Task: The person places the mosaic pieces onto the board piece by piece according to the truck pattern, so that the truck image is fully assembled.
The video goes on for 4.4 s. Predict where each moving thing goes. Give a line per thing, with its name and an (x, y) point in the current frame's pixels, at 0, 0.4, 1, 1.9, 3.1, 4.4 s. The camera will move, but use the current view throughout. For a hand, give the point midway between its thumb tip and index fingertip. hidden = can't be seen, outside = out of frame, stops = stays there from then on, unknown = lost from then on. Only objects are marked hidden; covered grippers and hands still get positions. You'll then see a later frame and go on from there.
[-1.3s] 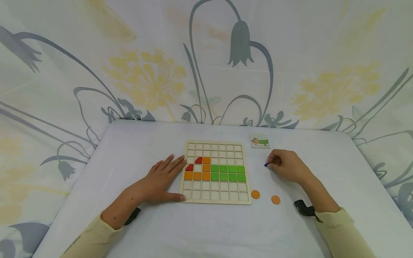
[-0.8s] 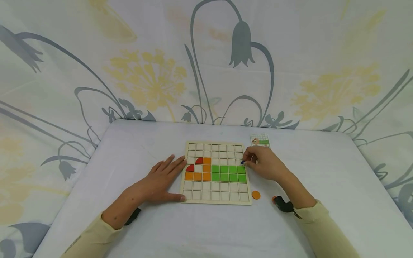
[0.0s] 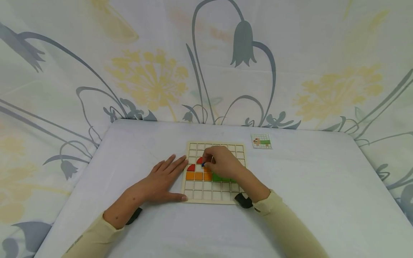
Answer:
orange round mosaic piece: hidden hidden hidden (257, 195) (238, 186) (235, 187)
right hand: (207, 164) (201, 167) (204, 166) (256, 188) (241, 185) (273, 195)

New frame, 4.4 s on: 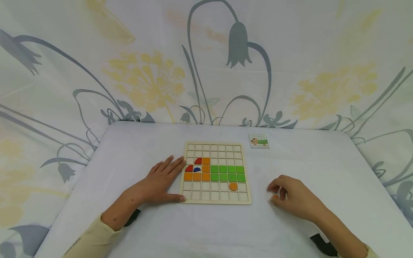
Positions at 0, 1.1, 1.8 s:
orange round mosaic piece: (275, 199) (227, 188) (197, 186)
right hand: (270, 194) (226, 188) (199, 182)

